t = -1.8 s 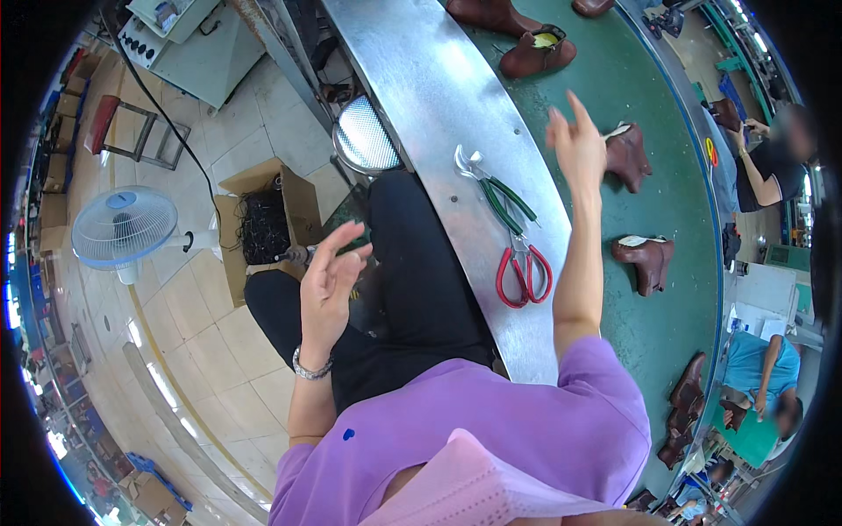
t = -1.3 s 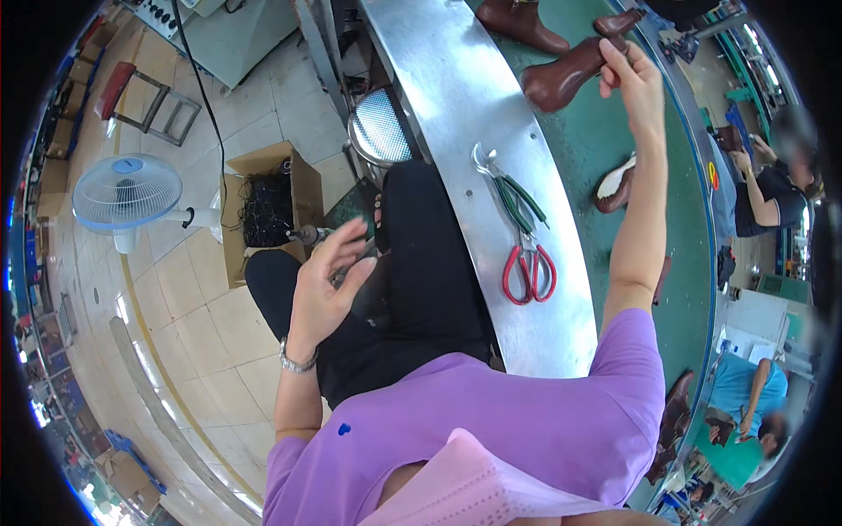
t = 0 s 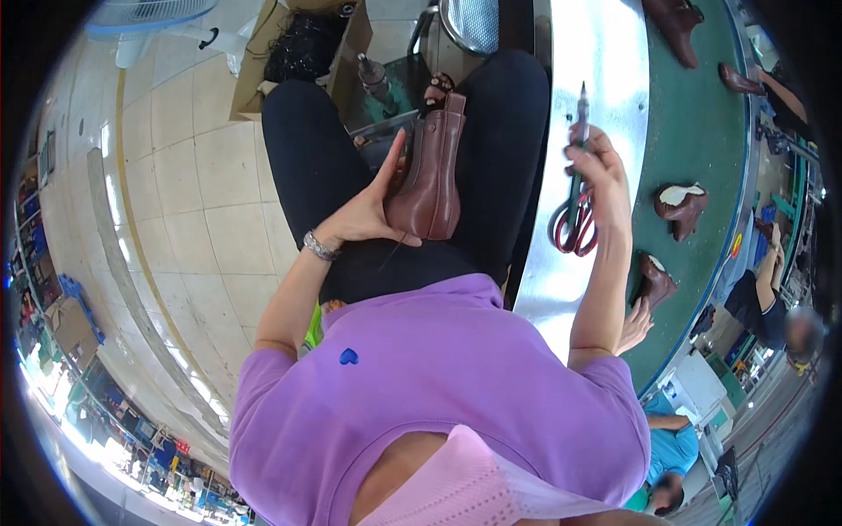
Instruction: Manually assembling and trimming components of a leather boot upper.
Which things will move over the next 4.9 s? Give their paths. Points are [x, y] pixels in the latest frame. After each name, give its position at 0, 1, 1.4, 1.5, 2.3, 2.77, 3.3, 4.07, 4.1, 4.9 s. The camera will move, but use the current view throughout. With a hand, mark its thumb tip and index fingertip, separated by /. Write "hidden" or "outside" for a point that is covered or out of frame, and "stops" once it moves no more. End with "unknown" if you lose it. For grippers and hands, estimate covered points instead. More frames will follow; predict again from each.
brown leather ankle boot: [428, 171] [408, 215] [400, 199] [397, 198] [403, 212] [398, 195] [415, 156] [385, 136] [383, 134] [392, 144]
green-handled lasting pliers: [580, 138] [463, 264] [453, 245] [447, 243] [456, 242] [445, 229] [479, 220] [448, 99] [443, 94] [449, 83]
left hand: [416, 246]/[397, 130] [427, 177]/[415, 163] [417, 156]/[411, 157] [415, 152]/[410, 154] [421, 172]/[414, 158] [414, 152]/[410, 156] [427, 228]/[393, 119] [381, 74]/[376, 55] [374, 63]/[371, 43] [385, 51]/[391, 40]
right hand: [566, 154]/[564, 133] [444, 255]/[446, 246] [432, 255]/[448, 239] [431, 251]/[451, 230] [438, 244]/[449, 223] [433, 230]/[454, 208] [450, 218]/[457, 193] [483, 137]/[470, 81] [468, 130]/[455, 77] [467, 107]/[448, 56]

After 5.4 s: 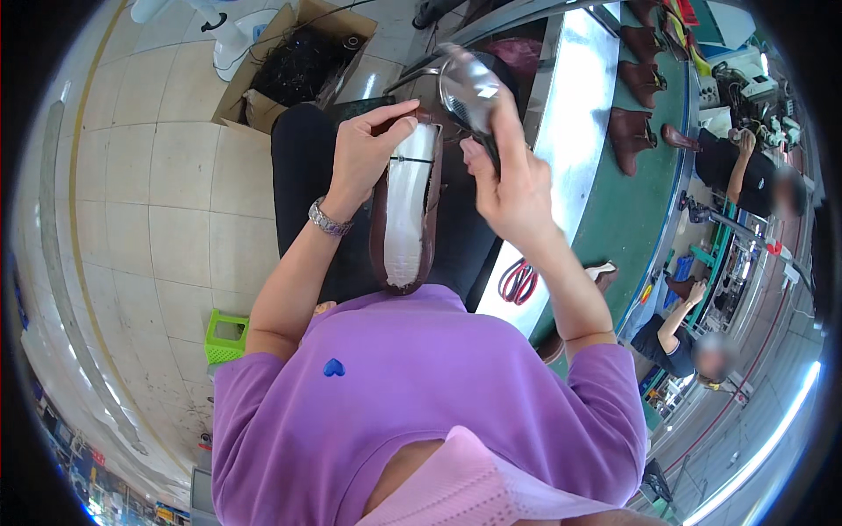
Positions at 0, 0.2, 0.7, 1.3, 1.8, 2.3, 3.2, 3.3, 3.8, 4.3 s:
brown leather ankle boot: [407, 204] [398, 200] [384, 197] [374, 195] [407, 198] [395, 198] [399, 198] [402, 195] [426, 197] [420, 196]
green-handled lasting pliers: [482, 116] [436, 120] [546, 161] [541, 180] [541, 180] [541, 180] [517, 186] [469, 215] [445, 227] [432, 144]
red-handled scissors: [520, 277] [520, 277] [520, 277] [511, 269] [454, 250] [518, 264] [526, 268] stops
left hand: [412, 123]/[417, 106] [405, 130]/[409, 103] [388, 186]/[363, 148] [344, 188]/[342, 196] [384, 200]/[372, 210] [383, 146]/[384, 138] [384, 218]/[362, 214] [383, 211]/[368, 214] [403, 164]/[409, 138] [423, 174]/[418, 135]
right hand: [457, 157]/[459, 93] [450, 162]/[441, 98] [527, 172]/[560, 141] [500, 286]/[511, 283] [468, 256]/[435, 282] [503, 256]/[505, 259] [516, 208]/[516, 168] [484, 233]/[463, 181] [474, 246]/[445, 192] [471, 170]/[439, 129]

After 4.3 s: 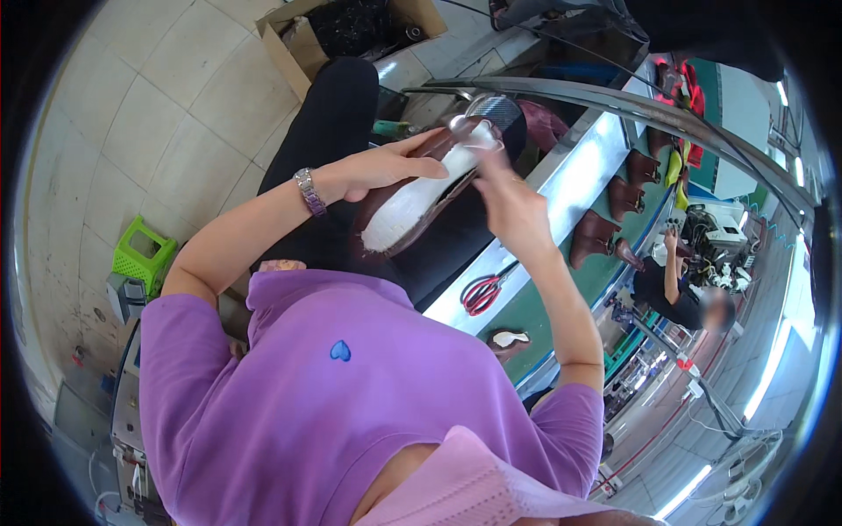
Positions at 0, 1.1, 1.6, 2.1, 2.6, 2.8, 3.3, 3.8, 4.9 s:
brown leather ankle boot: [424, 188] [429, 175] [426, 190] [497, 152] [477, 168] [478, 161] [481, 159] [485, 159] [495, 159]
green-handled lasting pliers: [482, 147] [404, 220] [469, 170] [556, 202] [513, 219] [544, 211] [539, 195] [524, 177] [532, 173]
left hand: [446, 169]/[444, 137] [382, 255]/[392, 230] [399, 278]/[386, 252] [524, 140]/[510, 130] [466, 188]/[504, 162] [465, 179]/[499, 155] [474, 174]/[499, 154] [472, 178]/[493, 158] [453, 159]/[486, 89]
right hand: [483, 187]/[488, 139] [433, 249]/[386, 214] [480, 201]/[460, 156] [548, 216]/[560, 183] [496, 229]/[516, 201] [535, 224]/[553, 188] [530, 203]/[553, 179] [508, 203]/[544, 165] [478, 179]/[524, 137]

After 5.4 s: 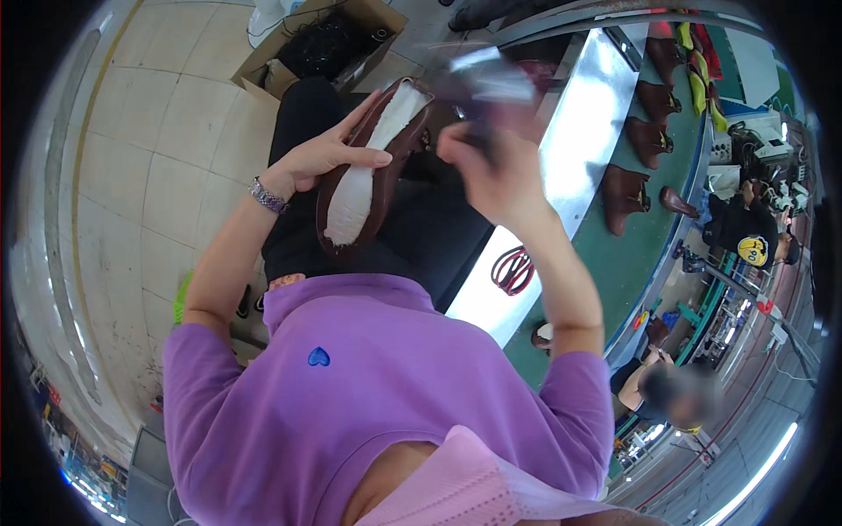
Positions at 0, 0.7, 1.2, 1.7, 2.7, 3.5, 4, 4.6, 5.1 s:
brown leather ankle boot: [372, 164] [383, 175] [390, 170] [376, 210] [383, 201] [577, 277] [583, 301] stops
brown leather ankle boot: [624, 196] [624, 196] [624, 196] [624, 196] [624, 196] [624, 196] [620, 217] [465, 216] [398, 184]
green-handled lasting pliers: [482, 112] [544, 145] [537, 192] [540, 207] [540, 207] [540, 207] [540, 207] [540, 207] [538, 193]
left hand: [391, 165]/[386, 101] [395, 199]/[398, 116] [373, 235]/[379, 122] [388, 196]/[389, 165] [402, 181]/[398, 162] [423, 136]/[427, 126] [415, 169]/[424, 153] [399, 251]/[438, 152] [368, 244]/[379, 145]
right hand: [456, 154]/[455, 84] [523, 164]/[557, 128] [518, 202]/[534, 186] [384, 243]/[408, 179] [369, 275]/[404, 197] [576, 265]/[595, 277] [632, 208]/[623, 208] [516, 159]/[497, 162] [519, 180]/[539, 173]

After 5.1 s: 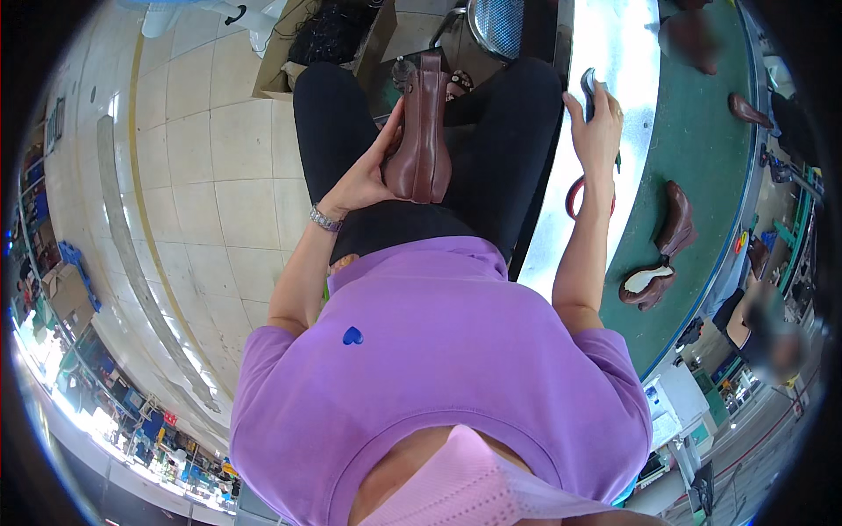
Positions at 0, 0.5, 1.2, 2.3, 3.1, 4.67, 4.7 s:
brown leather ankle boot: [420, 135] [446, 167] [426, 180] [421, 171] [443, 136] [423, 136] [424, 137]
green-handled lasting pliers: [592, 105] [573, 141] [470, 226] [462, 190] [490, 189] [428, 29] [411, 3]
left hand: [418, 204]/[399, 102] [436, 156]/[444, 113] [438, 147]/[437, 141] [429, 129]/[437, 127] [445, 199]/[432, 97] [418, 53]/[420, 38] [419, 53]/[421, 37]
right hand: [568, 96]/[589, 84] [562, 155]/[564, 131] [450, 216]/[457, 211] [447, 194]/[465, 176] [470, 183]/[479, 169] [496, 96]/[479, 33] [496, 84]/[476, 13]

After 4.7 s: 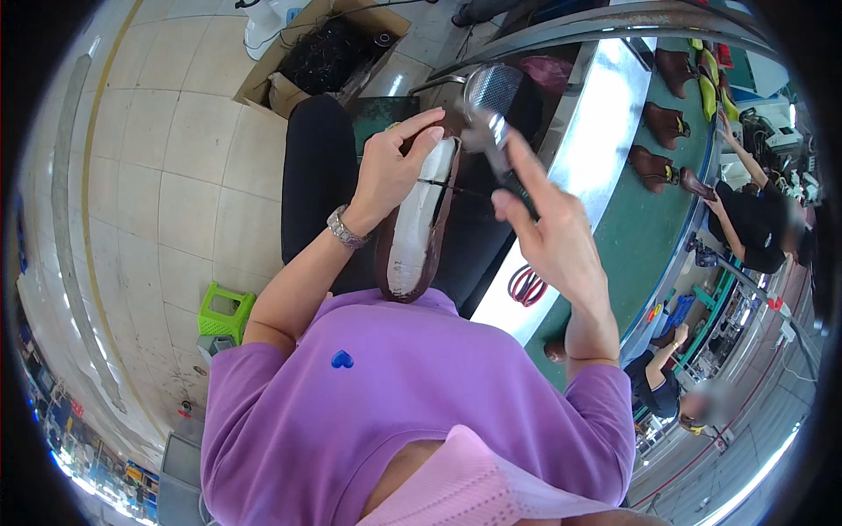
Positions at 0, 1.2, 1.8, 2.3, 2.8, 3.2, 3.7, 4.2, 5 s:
brown leather ankle boot: [418, 217] [402, 190] [406, 196] [420, 192] [411, 197] [385, 189] [405, 179] [432, 185] [410, 188]
green-handled lasting pliers: [501, 155] [577, 190] [557, 200] [557, 200] [557, 200] [557, 193] [476, 237] [428, 270] [429, 178]
red-handled scissors: [528, 283] [528, 283] [524, 281] [459, 263] [549, 249] [544, 262] stops
left hand: [435, 135]/[439, 116] [402, 186]/[384, 156] [380, 191]/[367, 209] [401, 204]/[381, 209] [425, 186]/[430, 178] [352, 67]/[338, 48] [394, 178]/[378, 164] [424, 168]/[440, 159] [418, 165]/[413, 129]
right hand: [499, 198]/[510, 132] [552, 188]/[581, 180] [511, 298]/[498, 278] [442, 263]/[439, 280] [542, 245]/[558, 246] [555, 173]/[569, 170] [490, 220]/[486, 167] [468, 219]/[450, 175] [465, 164]/[416, 126]

